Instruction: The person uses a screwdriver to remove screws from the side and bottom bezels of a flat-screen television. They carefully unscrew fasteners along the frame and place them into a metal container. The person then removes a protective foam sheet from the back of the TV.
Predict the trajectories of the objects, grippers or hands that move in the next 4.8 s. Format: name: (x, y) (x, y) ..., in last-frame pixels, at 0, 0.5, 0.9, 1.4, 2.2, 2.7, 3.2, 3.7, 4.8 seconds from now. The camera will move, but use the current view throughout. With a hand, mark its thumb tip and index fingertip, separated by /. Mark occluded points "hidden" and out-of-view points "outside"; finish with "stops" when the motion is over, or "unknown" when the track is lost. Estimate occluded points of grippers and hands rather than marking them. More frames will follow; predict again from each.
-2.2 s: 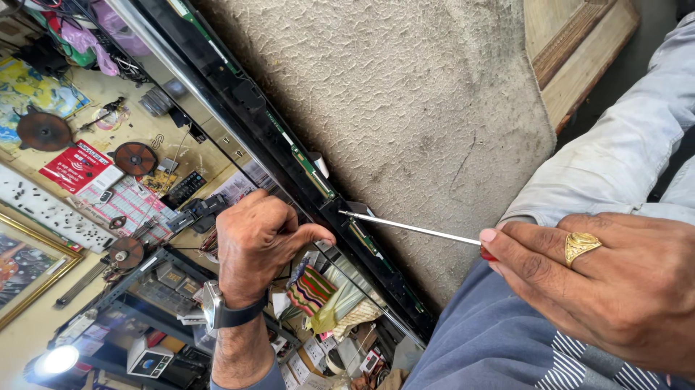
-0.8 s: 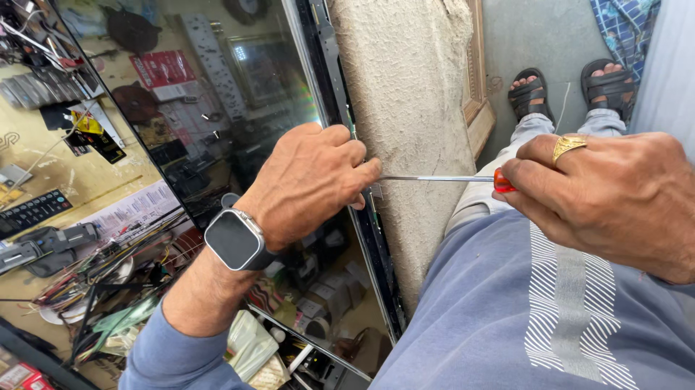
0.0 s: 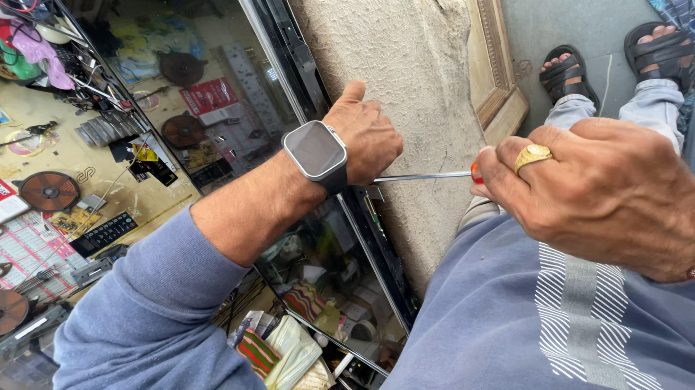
red-handled screwdriver: (462, 174) (464, 176) (463, 170) (452, 182) (465, 153) (454, 170) (455, 173) (457, 156) (519, 210)
left hand: (371, 157)/(361, 165) (366, 154)/(359, 164) (360, 146)/(361, 155) (214, 103)/(207, 124) (233, 146)/(230, 147) (203, 159)/(208, 165) (214, 200)/(219, 204) (224, 228)/(219, 222) (307, 231)/(328, 217)
right hand: (487, 187)/(501, 156) (483, 197)/(523, 169) (483, 188)/(515, 161) (486, 185)/(485, 165) (496, 169)/(519, 148) (474, 178)/(521, 173) (467, 189)/(507, 160) (474, 174)/(521, 151) (575, 255)/(572, 208)

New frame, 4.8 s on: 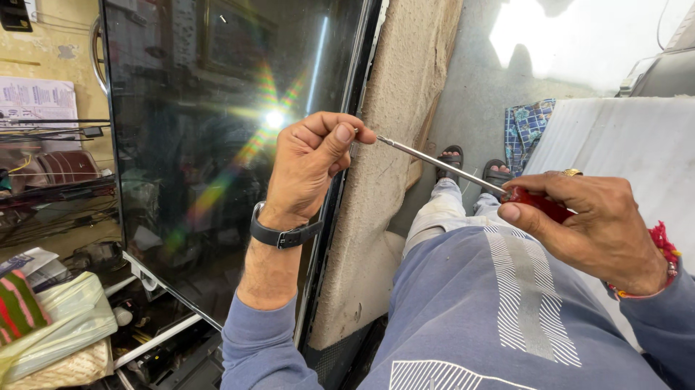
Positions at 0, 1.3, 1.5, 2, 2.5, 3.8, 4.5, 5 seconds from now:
red-handled screwdriver: (483, 184) (485, 219) (473, 220) (439, 222) (415, 256) (388, 322) (361, 339) (358, 356)
small silver screw: (376, 136) (400, 192) (387, 199) (355, 205) (341, 231) (306, 307) (295, 326) (298, 336)
left hand: (347, 126)/(359, 128) (423, 201)/(426, 192) (362, 207)/(360, 211) (329, 256)/(301, 255) (319, 266)/(292, 265) (316, 286)/(296, 286) (307, 302)/(290, 305) (299, 333)/(279, 329)
right hand: (507, 216)/(510, 193) (502, 241)/(500, 215) (491, 241)/(489, 215) (455, 236)/(456, 215) (425, 272)/(429, 249) (407, 337)/(406, 311) (374, 357)/(378, 337) (366, 371)/(372, 354)

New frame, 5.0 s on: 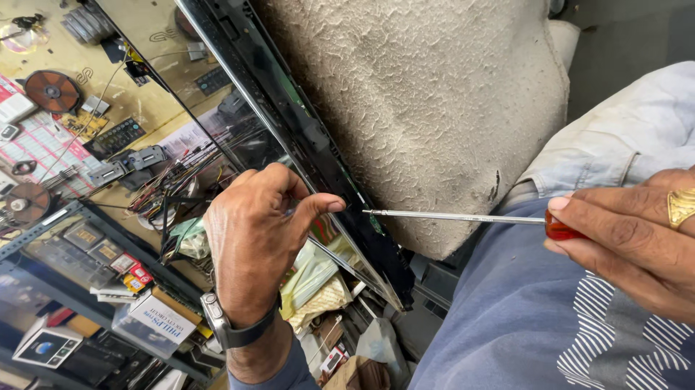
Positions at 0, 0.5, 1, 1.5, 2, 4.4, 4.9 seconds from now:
red-handled screwdriver: (516, 220) (503, 224) (482, 260) (476, 240) (476, 228) (528, 262) (525, 249)
small silver screw: (367, 211) (358, 210) (345, 224) (349, 220) (353, 213) hidden hidden
left hand: (340, 201)/(295, 202) (341, 202)/(292, 206) (341, 209)/(293, 211) (339, 212)/(294, 213) (334, 215)/(295, 215) unknown
right hand: (551, 246)/(549, 208) (544, 252)/(541, 216) (522, 296)/(504, 261) (516, 265)/(518, 238) (511, 262)/(528, 221) (556, 301)/(594, 268) (541, 292)/(586, 236)

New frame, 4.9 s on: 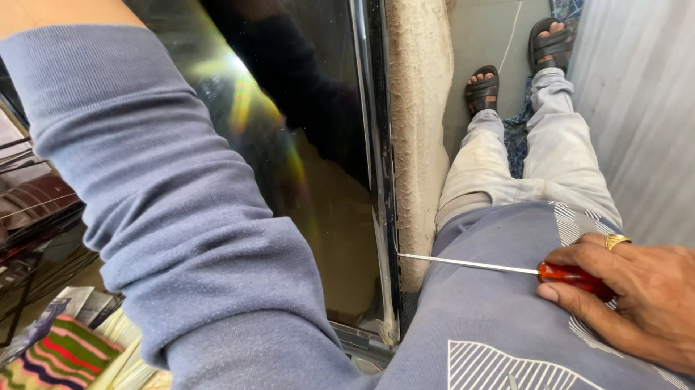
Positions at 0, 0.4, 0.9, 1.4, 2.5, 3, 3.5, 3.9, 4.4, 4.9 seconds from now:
red-handled screwdriver: (516, 270) (635, 187) outside outside outside outside outside hidden hidden outside
right hand: (540, 293)/(547, 258) (669, 210)/(670, 178) outside outside outside unknown

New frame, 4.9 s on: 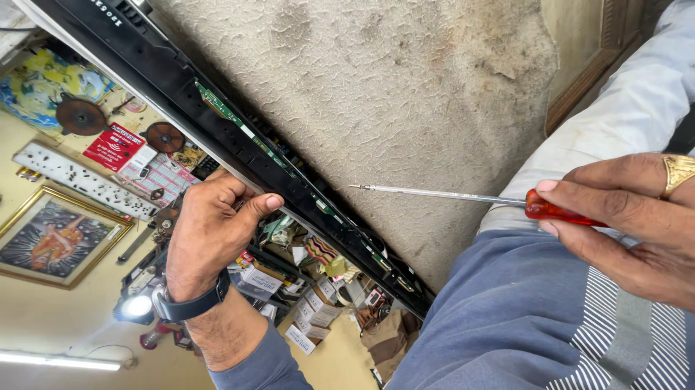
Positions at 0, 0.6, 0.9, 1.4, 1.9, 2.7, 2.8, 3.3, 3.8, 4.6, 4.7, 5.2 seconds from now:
red-handled screwdriver: (500, 200) (453, 225) (447, 218) (402, 203) (280, 199) (265, 194) (263, 190) (250, 193) (228, 170) (253, 148) (259, 141) (329, 99)
small silver screw: (354, 186) (328, 193) (310, 182) (228, 160) (125, 174) (130, 170) (128, 170) (115, 172) (133, 169) (175, 121) (189, 108) hidden
left hand: (278, 200)/(268, 197) (281, 201)/(268, 201) (285, 204)/(263, 207) (276, 179)/(244, 215) (276, 181)/(250, 213) (277, 179)/(254, 213) (276, 181)/(253, 212) (274, 178)/(254, 210) (270, 180)/(255, 210) (225, 143)/(237, 88) (225, 121)/(225, 61) (236, 108)/(239, 101)
right hand: (551, 224)/(543, 184) (489, 248)/(485, 220) (491, 249)/(483, 211) (458, 236)/(450, 209) (341, 248)/(325, 210) (321, 238)/(305, 203) (321, 235)/(304, 199) (299, 235)/(280, 198) (273, 206)/(258, 169) (296, 203)/(271, 148) (295, 195)/(269, 136) (329, 196)/(328, 98)

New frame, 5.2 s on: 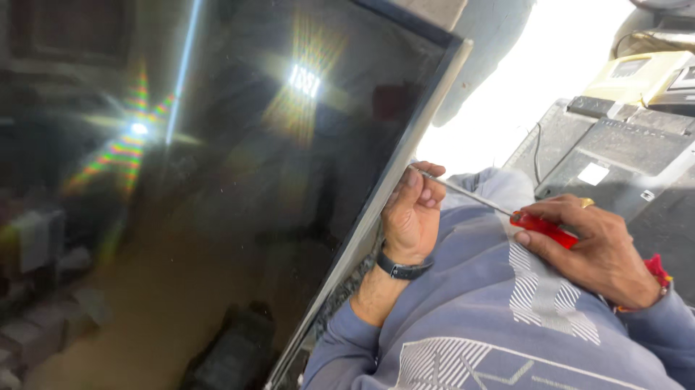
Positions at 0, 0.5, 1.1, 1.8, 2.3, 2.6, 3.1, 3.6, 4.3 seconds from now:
red-handled screwdriver: (497, 209) (531, 123) outside outside outside outside outside outside outside
left hand: (413, 178)/(423, 177) (453, 126)/(454, 112) (427, 264)/(437, 253) (540, 142)/(539, 132) (583, 14)/(576, 11) (553, 7)/(551, 2) (547, 22)/(542, 15) (558, 93)/(562, 72) (595, 84)/(611, 60)
right hand: (524, 240)/(528, 213) (566, 140)/(545, 117) outside outside outside outside outside outside outside

